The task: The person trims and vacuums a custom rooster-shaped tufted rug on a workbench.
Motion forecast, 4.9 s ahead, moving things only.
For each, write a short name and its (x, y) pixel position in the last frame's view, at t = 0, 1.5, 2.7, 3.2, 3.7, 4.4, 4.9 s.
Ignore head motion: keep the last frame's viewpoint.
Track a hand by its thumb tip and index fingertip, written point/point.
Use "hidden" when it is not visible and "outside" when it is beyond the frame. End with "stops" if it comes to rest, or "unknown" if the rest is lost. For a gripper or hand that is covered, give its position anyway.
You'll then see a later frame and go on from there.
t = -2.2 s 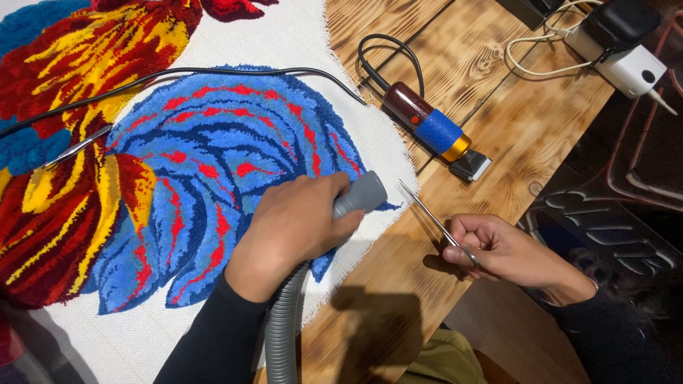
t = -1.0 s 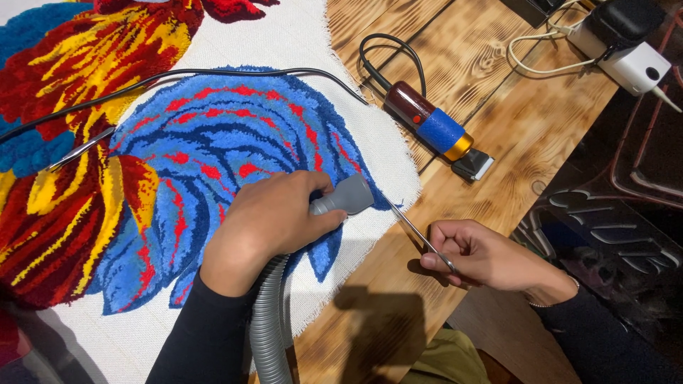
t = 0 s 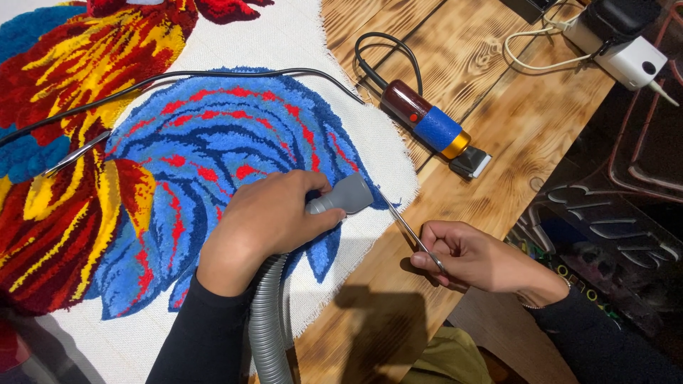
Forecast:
grey vacuum hose with nozzle: (345, 196) (346, 198) (368, 172) (373, 173) (341, 161) (312, 164) (345, 165)
long steel scissors: (413, 236) (413, 233) (419, 229) (416, 233) (427, 190) (384, 140) (414, 136)
left hand: (339, 217)/(323, 191) (337, 218)/(323, 193) (348, 178)/(341, 166) (353, 175)/(336, 157) (336, 176)/(326, 156) (304, 184)/(301, 173) (356, 190)/(330, 135)
right hand: (417, 258)/(434, 265) (417, 253)/(432, 262) (422, 256)/(439, 261) (420, 267)/(440, 267) (431, 237)/(424, 229) (401, 167)/(408, 150) (404, 172)/(415, 162)

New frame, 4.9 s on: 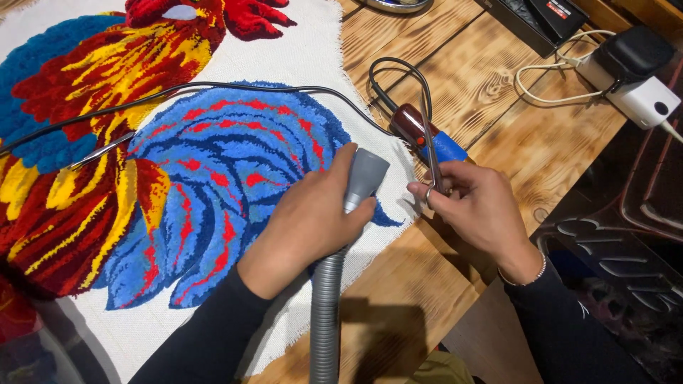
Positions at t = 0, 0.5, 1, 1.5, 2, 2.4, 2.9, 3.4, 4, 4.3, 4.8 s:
grey vacuum hose with nozzle: (363, 179) (405, 167) (403, 217) (458, 185) (445, 179) (428, 187) (333, 164) (335, 217) (325, 177) (335, 188) (331, 212)
long steel scissors: (431, 157) (449, 140) (411, 174) (512, 153) (501, 166) (478, 165) (415, 233) (413, 262) (387, 275) (368, 253) (392, 254)
left hand: (372, 203)/(351, 150) (369, 163)/(356, 138) (354, 168)/(350, 132) (407, 238)/(387, 172) (391, 250)/(376, 195) (396, 252)/(409, 230) (325, 194)/(332, 194) (321, 234)/(312, 234) (356, 247)/(334, 227) (353, 234)/(333, 213) (319, 220)/(306, 233)
right hand: (418, 190)/(430, 182) (426, 154)/(405, 160) (402, 204)/(398, 195) (471, 189)/(464, 172) (459, 190)/(463, 165) (444, 194)/(448, 179) (426, 271)/(420, 255) (401, 294)/(403, 290) (374, 316)/(369, 303) (370, 304)/(365, 281) (388, 294)/(415, 302)

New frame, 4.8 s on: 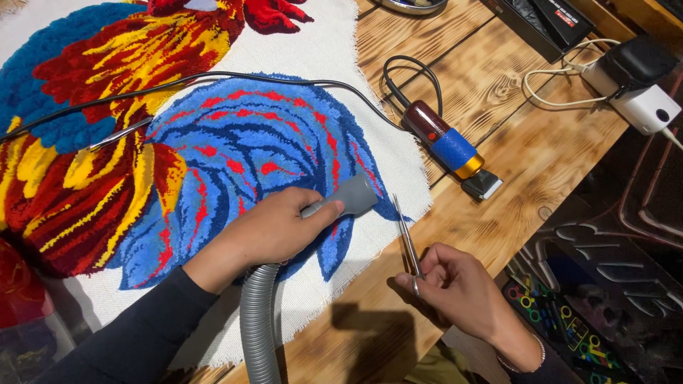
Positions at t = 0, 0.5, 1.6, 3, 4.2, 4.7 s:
grey vacuum hose with nozzle: (350, 198) (362, 202) (363, 197) (358, 189) (358, 189) (361, 184)
long steel scissors: (407, 242) (400, 238) (400, 233) (399, 231) (401, 227) (412, 229)
left hand: (339, 205)/(324, 219) (354, 208)/(330, 225) (353, 201)/(323, 225) (347, 191)/(320, 221) (347, 190)/(318, 221) (349, 186)/(317, 217)
right hand: (402, 280)/(428, 288) (391, 275)/(423, 285) (396, 272)/(425, 281) (393, 265)/(420, 274) (397, 258)/(420, 265) (409, 251)/(430, 262)

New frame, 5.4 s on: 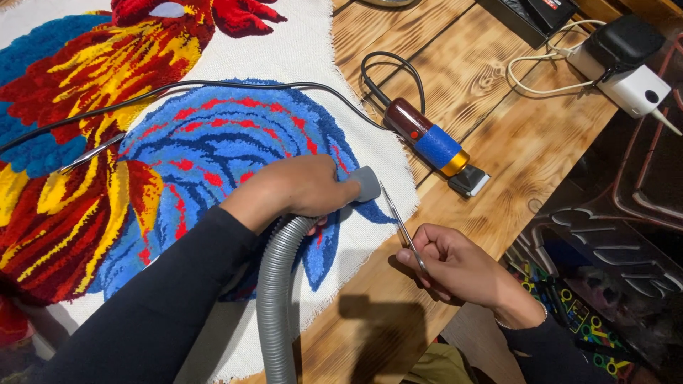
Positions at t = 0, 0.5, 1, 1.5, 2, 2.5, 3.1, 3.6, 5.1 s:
grey vacuum hose with nozzle: (363, 185) (358, 176) (349, 189) (344, 193) stops
long steel scissors: (402, 226) (402, 228) (406, 232) (403, 240) stops
left hand: (356, 189)/(321, 211) (362, 184)/(322, 191) (345, 194)/(307, 204) (335, 197)/(302, 223) (337, 195)/(304, 223) (333, 195)/(299, 224) (336, 195)/(304, 225) (334, 197)/(305, 226) (335, 197)/(310, 228)
right hand: (403, 253)/(419, 267) (403, 254)/(417, 267) (410, 259)/(426, 269) (407, 270)/(426, 278) (406, 268)/(422, 277) (413, 264)/(429, 275) (408, 266)/(424, 276) (407, 264)/(422, 273) (406, 261)/(420, 271)

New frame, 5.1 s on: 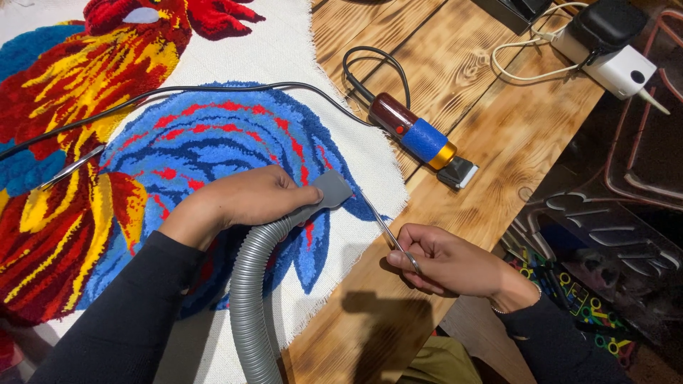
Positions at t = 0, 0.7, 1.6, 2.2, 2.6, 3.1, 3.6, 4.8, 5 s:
grey vacuum hose with nozzle: (330, 192) (329, 192) (329, 193) (328, 191) (329, 192) (330, 192) (329, 194) (319, 185) (338, 159)
long steel scissors: (388, 231) (384, 231) (383, 229) (384, 227) (384, 228) (384, 224) (393, 222) (385, 181) (385, 182)
left hand: (318, 195)/(295, 227) (318, 195)/(295, 228) (316, 195)/(295, 227) (317, 194)/(296, 227) (316, 195)/(294, 227) (318, 195)/(294, 228) (320, 197)/(292, 230) (350, 167)/(314, 173) (341, 159)/(301, 171)
right hand: (393, 255)/(408, 264) (387, 256)/(400, 266) (385, 253)/(400, 265) (389, 250)/(402, 261) (386, 252)/(399, 261) (386, 252)/(403, 259) (396, 245)/(409, 255) (381, 209)/(381, 179) (382, 213)/(383, 182)

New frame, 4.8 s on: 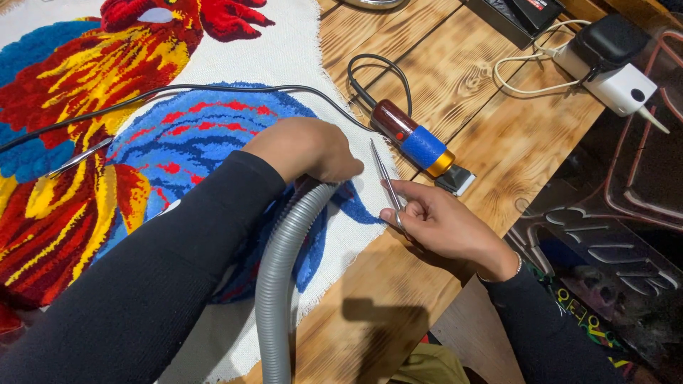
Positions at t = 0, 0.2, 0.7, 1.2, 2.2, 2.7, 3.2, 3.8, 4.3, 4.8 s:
grey vacuum hose with nozzle: (326, 188) (345, 164) (361, 238) (321, 166) stops
long steel scissors: (390, 187) (390, 188) (390, 188) (393, 199) (375, 210) (379, 209) (378, 207) stops
left hand: (357, 172)/(321, 176) (348, 164)/(309, 174) (356, 233)/(314, 253) (316, 171)/(294, 197) (314, 173)/(286, 203) stops
right hand: (384, 214)/(386, 185) (385, 218)/(387, 188) (386, 217)/(387, 187) (391, 219)/(401, 226) (372, 232)/(390, 244) (380, 227)/(392, 243) (378, 226)/(392, 242) (375, 226)/(393, 241) (372, 226)/(392, 238) (373, 220)/(392, 235)

